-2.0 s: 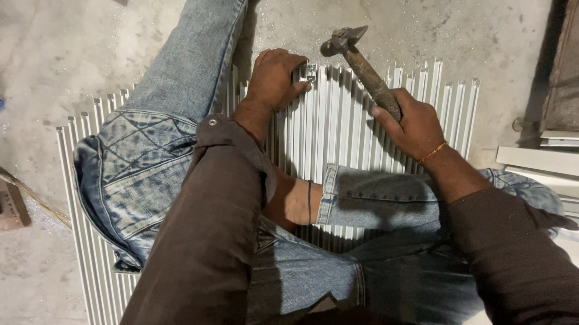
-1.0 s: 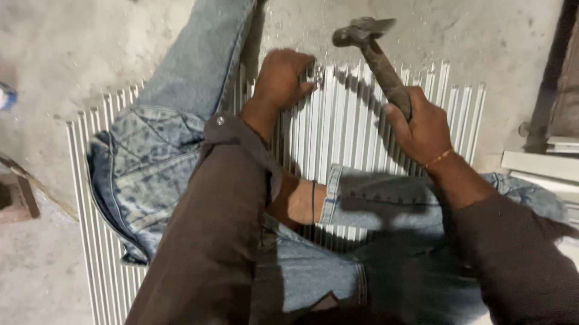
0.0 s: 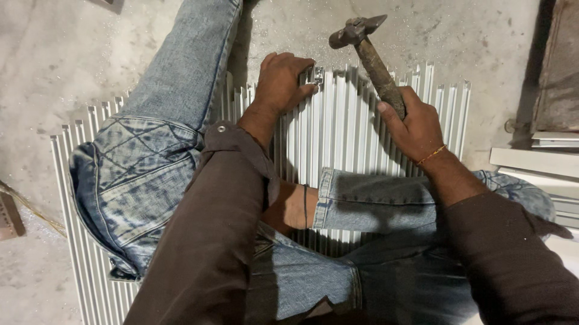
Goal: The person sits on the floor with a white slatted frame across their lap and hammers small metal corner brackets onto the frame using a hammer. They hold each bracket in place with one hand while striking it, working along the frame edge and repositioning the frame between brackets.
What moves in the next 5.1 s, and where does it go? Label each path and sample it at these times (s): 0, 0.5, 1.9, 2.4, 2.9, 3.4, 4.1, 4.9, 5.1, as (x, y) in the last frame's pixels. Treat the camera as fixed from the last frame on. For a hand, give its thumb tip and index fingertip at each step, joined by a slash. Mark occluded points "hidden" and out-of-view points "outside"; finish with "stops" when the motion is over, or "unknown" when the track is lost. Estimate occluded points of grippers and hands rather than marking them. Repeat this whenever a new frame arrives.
wooden-handled hammer: (375, 68) (359, 86) (422, 52) (403, 58) (374, 83) (372, 89) (425, 58) (397, 75) (386, 88)
small metal bracket: (318, 76) (319, 75) (332, 74) (330, 76) (331, 76) (331, 76) (342, 78) stops
left hand: (313, 91)/(312, 63) (314, 90)/(312, 63) (322, 87)/(322, 57) (324, 90)/(324, 63) (324, 90)/(323, 63) (324, 89)/(323, 62) (334, 93)/(334, 65) stops
right hand: (380, 105)/(393, 97) (373, 116)/(387, 107) (411, 88)/(415, 92) (398, 95)/(409, 93) (387, 115)/(400, 107) (385, 119)/(401, 111) (415, 95)/(420, 97) (407, 109)/(422, 102) (403, 119)/(417, 107)

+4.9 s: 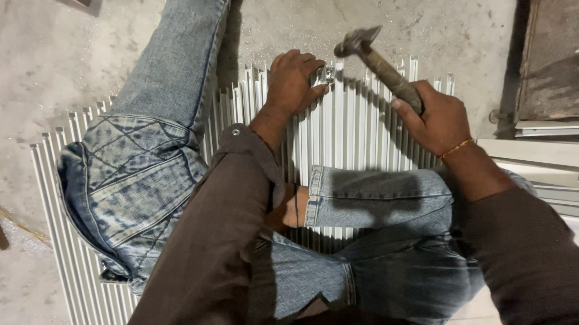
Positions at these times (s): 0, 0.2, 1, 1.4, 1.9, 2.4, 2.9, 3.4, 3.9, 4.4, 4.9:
wooden-handled hammer: (383, 70) (373, 83) (439, 48) (455, 44) (433, 48) (393, 77) (389, 78) (422, 53) (428, 52) (421, 55) (410, 86)
small metal bracket: (329, 76) (330, 76) (324, 59) (338, 67) (338, 69) (337, 70) (337, 70) (337, 70) (351, 89) stops
left hand: (323, 92)/(321, 64) (324, 91)/(321, 62) (325, 79)/(319, 51) (335, 81)/(333, 53) (333, 83)/(330, 56) (332, 83)/(330, 56) (333, 84)/(330, 57) (330, 82)/(330, 55) (344, 102)/(345, 75) stops
right hand: (394, 104)/(408, 96) (390, 113)/(403, 102) (426, 85)/(434, 87) (438, 80)/(440, 85) (425, 83)/(439, 80) (404, 105)/(423, 100) (403, 104)/(419, 98) (418, 91)/(433, 90) (424, 85)/(434, 86) (421, 89)/(433, 85) (418, 116)/(437, 116)

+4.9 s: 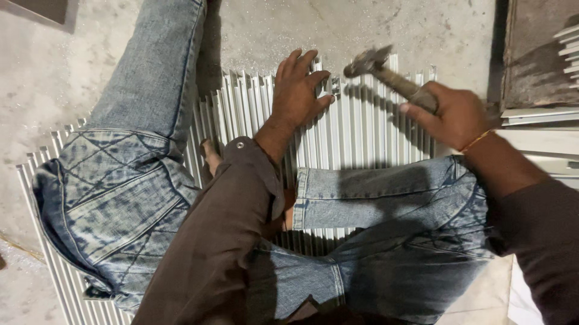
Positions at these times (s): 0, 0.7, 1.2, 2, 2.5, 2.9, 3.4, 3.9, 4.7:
wooden-handled hammer: (394, 80) (414, 69) (427, 60) (402, 77) (423, 93) (429, 64) (437, 59) (427, 62) (414, 73)
small metal bracket: (335, 87) (333, 87) (347, 87) (345, 87) (345, 87) (345, 87) (354, 67) stops
left hand: (329, 101)/(326, 75) (327, 101)/(325, 76) (341, 103)/(340, 77) (340, 104)/(338, 77) (339, 104)/(338, 77) (336, 104)/(338, 79) (350, 82)/(345, 55) (348, 85)/(343, 58) (346, 86)/(344, 59)
right hand: (404, 111)/(424, 109) (409, 98)/(427, 98) (419, 89)/(434, 89) (407, 107)/(424, 104) (405, 114)/(416, 105) (420, 93)/(436, 95) (429, 84)/(440, 88) (421, 88)/(436, 86) (417, 98)/(434, 95)

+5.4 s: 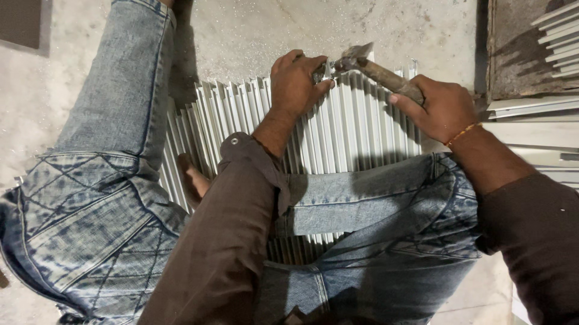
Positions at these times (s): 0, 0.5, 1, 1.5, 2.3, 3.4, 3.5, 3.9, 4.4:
wooden-handled hammer: (383, 77) (391, 71) (418, 47) (413, 53) (410, 68) (432, 62) (445, 58) (451, 51) (437, 58)
small metal bracket: (333, 70) (332, 71) (351, 78) (348, 80) (345, 80) (347, 81) (347, 82) (358, 69) (355, 69)
left hand: (331, 86)/(325, 58) (329, 85)/(324, 58) (343, 91)/(340, 64) (340, 96)/(338, 69) (339, 96)/(336, 69) (339, 97)/(338, 69) (341, 95)/(338, 68) (353, 86)/(349, 58) (352, 87)/(346, 50)
right hand: (392, 100)/(413, 94) (395, 94)/(417, 82) (412, 76)/(429, 71) (409, 78)/(425, 79) (411, 96)/(431, 90) (424, 87)/(441, 89) (432, 82)/(449, 87) (438, 76)/(455, 86) (427, 83)/(445, 89)

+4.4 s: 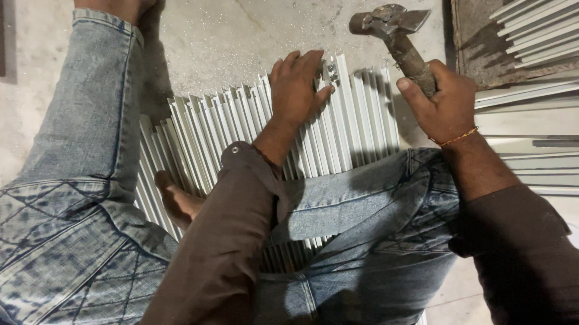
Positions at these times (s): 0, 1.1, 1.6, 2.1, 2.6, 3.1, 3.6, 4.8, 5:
wooden-handled hammer: (407, 56) (399, 67) (381, 83) (375, 80) (412, 50) (413, 47) (402, 61) (424, 42) (422, 46)
small metal bracket: (331, 72) (334, 72) (334, 72) (330, 74) (335, 58) (342, 60) (341, 59) (355, 66) (362, 82)
left hand: (330, 90)/(320, 54) (333, 91)/(326, 60) (331, 90)/(327, 60) (331, 88)/(326, 60) (338, 79)/(328, 50) (340, 74)/(335, 44) (340, 75)/(335, 44) (354, 79)/(349, 48) (358, 97)/(356, 67)
right hand: (399, 81)/(418, 86) (399, 98)/(416, 97) (391, 110)/(414, 102) (389, 104)/(409, 93) (406, 82)/(423, 83) (407, 80)/(418, 86) (402, 90)/(416, 89) (416, 74)/(425, 80) (414, 76)/(423, 79)

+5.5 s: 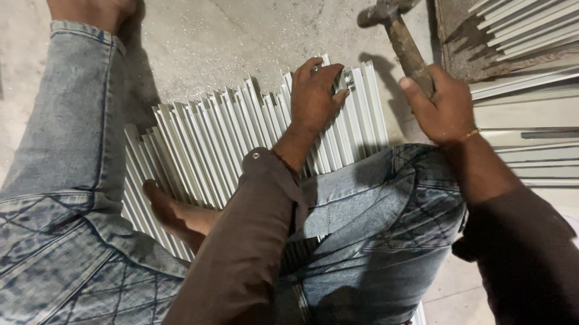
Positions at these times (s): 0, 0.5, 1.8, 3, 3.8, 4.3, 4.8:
wooden-handled hammer: (405, 50) (404, 83) (491, 145) (470, 106) (416, 94) (435, 92) (441, 84)
left hand: (345, 95)/(340, 66) (345, 95)/(341, 65) (341, 95)/(342, 67) (354, 90)/(350, 61) (356, 87)/(352, 58) (356, 88)/(352, 58) (355, 91)/(354, 63)
right hand: (403, 85)/(416, 82) (413, 110)/(426, 99) (492, 195)/(509, 197) (471, 168)/(476, 148) (442, 137)/(454, 135) (443, 133)/(451, 124) (450, 139)/(464, 131)

